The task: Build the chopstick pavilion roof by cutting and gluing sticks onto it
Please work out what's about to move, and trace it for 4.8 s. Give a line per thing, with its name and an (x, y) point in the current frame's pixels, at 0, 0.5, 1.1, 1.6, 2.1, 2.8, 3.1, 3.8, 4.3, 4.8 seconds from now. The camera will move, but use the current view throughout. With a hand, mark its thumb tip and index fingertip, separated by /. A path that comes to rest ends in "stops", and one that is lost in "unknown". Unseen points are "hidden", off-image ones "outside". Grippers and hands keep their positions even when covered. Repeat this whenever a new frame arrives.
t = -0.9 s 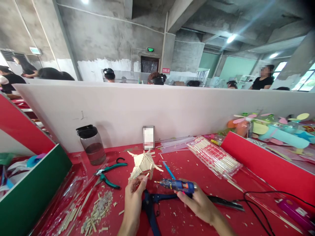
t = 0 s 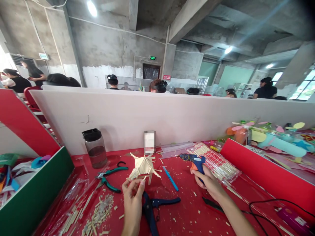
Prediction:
blue hot glue gun: (196, 161) (182, 166) (174, 167) (182, 167) stops
short cut chopstick piece: (145, 178) (149, 177) (152, 173) (151, 173) stops
left hand: (144, 179)/(143, 182) (150, 178)/(150, 185) (154, 174)/(151, 181) (153, 175)/(151, 182) (152, 175)/(151, 182) (151, 175)/(151, 181) (150, 175)/(151, 182) (162, 186)/(153, 201) (153, 175)/(152, 183) (152, 174)/(151, 182)
right hand: (191, 169)/(193, 172) (186, 173)/(187, 174) (174, 169)/(173, 165) (160, 178)/(154, 163) (156, 181)/(150, 167) stops

